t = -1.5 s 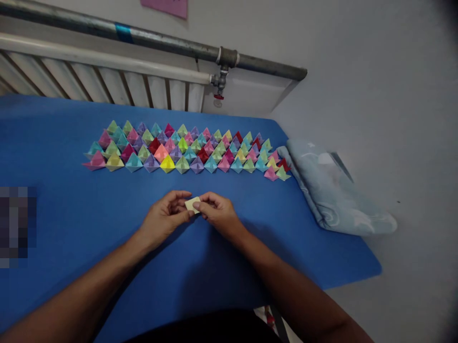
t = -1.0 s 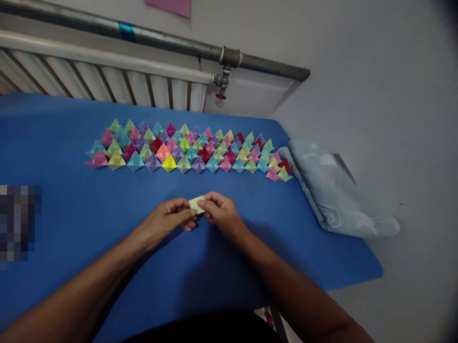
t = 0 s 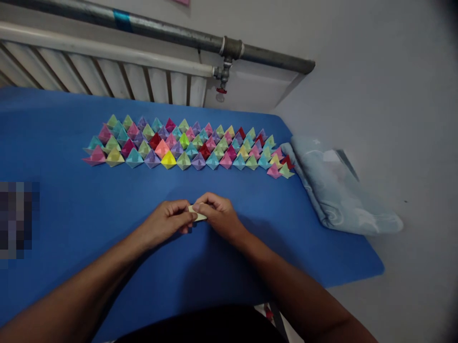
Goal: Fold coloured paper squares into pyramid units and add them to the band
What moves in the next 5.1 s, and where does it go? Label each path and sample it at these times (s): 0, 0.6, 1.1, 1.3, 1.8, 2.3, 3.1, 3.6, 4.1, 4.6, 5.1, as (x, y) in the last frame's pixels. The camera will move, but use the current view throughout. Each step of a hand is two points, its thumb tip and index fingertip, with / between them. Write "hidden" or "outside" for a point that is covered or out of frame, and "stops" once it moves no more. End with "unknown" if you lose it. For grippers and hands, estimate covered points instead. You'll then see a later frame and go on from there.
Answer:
pale yellow folded paper: (197, 213) (193, 201) (193, 200) (194, 198) (197, 204) (197, 213) (192, 211) stops
left hand: (199, 215)/(192, 223) (196, 203)/(189, 216) (200, 208)/(191, 218) (199, 207)/(189, 218) (200, 212)/(191, 223) (197, 208)/(189, 219) (187, 211)/(181, 221) (187, 210)/(188, 211) (186, 216)/(192, 215) (190, 218)/(190, 218) (189, 213)/(190, 215)
right hand: (194, 205)/(196, 210) (194, 205)/(200, 214) (195, 204)/(200, 212) (196, 203)/(200, 212) (196, 203)/(202, 209) (196, 203)/(199, 213) (196, 211)/(192, 205) (199, 211)/(193, 214) (200, 217)/(191, 214) (200, 214)/(194, 216) (199, 212)/(197, 216)

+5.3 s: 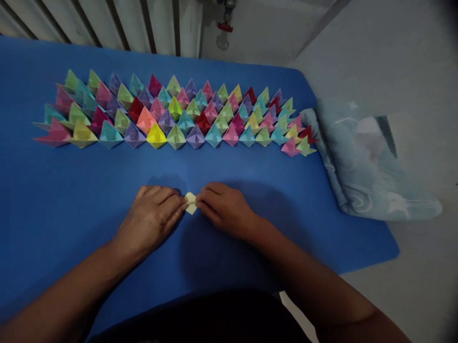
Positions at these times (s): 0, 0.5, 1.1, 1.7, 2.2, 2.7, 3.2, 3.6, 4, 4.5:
pale yellow folded paper: (190, 203) (191, 203) (190, 203) (191, 204) (188, 203) (189, 204) (193, 202) (187, 205) (196, 188) (194, 190)
left hand: (186, 205)/(185, 206) (186, 200)/(181, 209) (184, 199)/(179, 205) (177, 217)/(189, 201) (174, 218)/(187, 203) (174, 219)/(188, 205) (183, 193)/(187, 199) (185, 201)/(183, 198) (202, 202)/(187, 185) (191, 192)/(191, 192)
right hand: (196, 202)/(197, 205) (196, 199)/(196, 200) (197, 196)/(199, 200) (197, 196)/(202, 201) (187, 199)/(194, 195) (194, 197)/(196, 196) (203, 196)/(206, 189) (210, 190)/(213, 185) (196, 196)/(199, 194) (200, 193)/(195, 195)

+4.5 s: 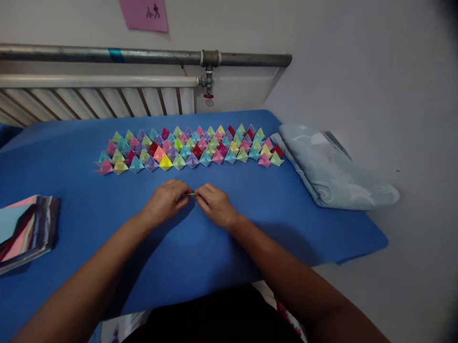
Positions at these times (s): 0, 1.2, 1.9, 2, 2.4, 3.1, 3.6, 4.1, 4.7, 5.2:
left hand: (189, 194)/(190, 196) (188, 200)/(188, 206) (189, 198)/(186, 205) (189, 197)/(185, 205) (189, 197)/(185, 204) (190, 198)/(184, 204) (188, 208)/(194, 202) (182, 209)/(193, 202) (177, 209)/(188, 206) (176, 210)/(189, 206)
right hand: (196, 196)/(193, 198) (196, 200)/(196, 203) (197, 197)/(198, 200) (196, 198)/(197, 201) (197, 197)/(198, 201) (198, 196)/(199, 201) (196, 197)/(198, 199) (194, 196)/(190, 196) (189, 201)/(191, 195) (195, 201)/(196, 194)

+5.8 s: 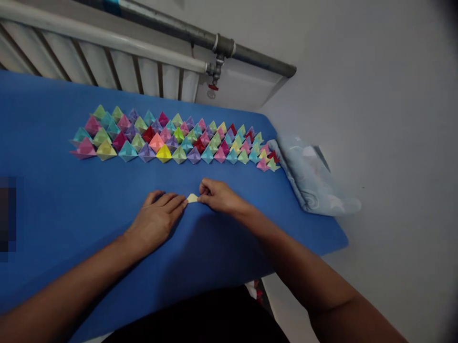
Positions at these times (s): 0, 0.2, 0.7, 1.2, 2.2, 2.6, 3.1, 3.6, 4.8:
pale yellow folded paper: (192, 198) (193, 197) (193, 196) (192, 197) (193, 198) (193, 193) (192, 188) (186, 182) (189, 200)
left hand: (178, 207)/(191, 202) (176, 209)/(190, 202) (182, 184)/(184, 185) (195, 196)/(191, 196) (191, 193)/(192, 197) (186, 189)/(188, 189) (191, 191)/(188, 186) (185, 179)/(181, 178) (188, 194)/(195, 186)
right hand: (199, 197)/(202, 192) (200, 196)/(202, 194) (207, 186)/(207, 185) (196, 196)/(193, 197) (196, 195)/(194, 198) (201, 190)/(199, 195) (203, 188)/(199, 192) (204, 186)/(199, 190) (194, 193)/(192, 199)

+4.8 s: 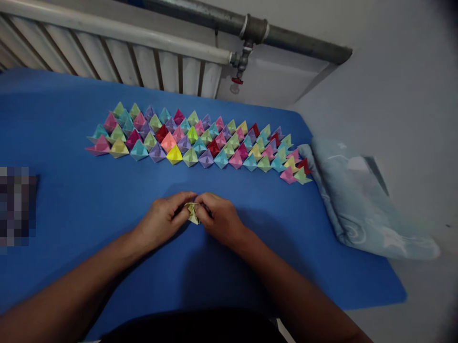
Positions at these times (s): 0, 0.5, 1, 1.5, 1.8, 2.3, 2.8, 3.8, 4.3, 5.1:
pale yellow folded paper: (192, 212) (192, 212) (185, 194) (191, 198) (192, 203) (190, 210) (193, 207) (192, 213) (193, 212) (193, 207)
left hand: (191, 207)/(200, 198) (193, 206)/(198, 198) (190, 194)/(187, 187) (198, 201)/(196, 195) (190, 201)/(192, 191) (188, 203)/(194, 201) (189, 200)/(194, 201) (191, 200)/(192, 206) (190, 199)/(190, 207) (178, 209)/(193, 207)
right hand: (198, 205)/(196, 211) (195, 205)/(194, 210) (195, 205)/(196, 192) (200, 200)/(196, 189) (202, 202)/(195, 192) (197, 206)/(194, 192) (201, 202)/(193, 201) (196, 202)/(195, 210) (197, 200)/(195, 205) (205, 215)/(195, 214)

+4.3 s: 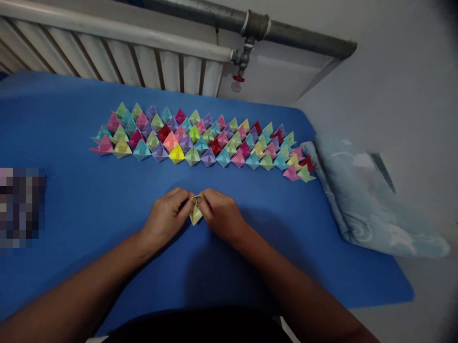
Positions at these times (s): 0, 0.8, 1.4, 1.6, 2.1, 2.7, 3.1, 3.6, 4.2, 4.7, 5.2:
left hand: (193, 198)/(193, 206) (182, 207)/(196, 206) (183, 212)/(196, 207) (182, 213)/(195, 211) (187, 217)/(195, 214) (186, 205)/(186, 206) (190, 201)/(187, 206) (197, 222)/(194, 214) (174, 205)/(180, 193) (183, 209)/(183, 198) (189, 217)/(184, 215)
right hand: (200, 199)/(199, 204) (208, 214)/(198, 213) (212, 214)/(198, 211) (211, 217)/(197, 213) (210, 217)/(199, 215) (213, 207)/(206, 207) (204, 207)/(206, 213) (213, 201)/(198, 192) (223, 204)/(201, 190) (220, 209)/(196, 193) (204, 210)/(201, 210)

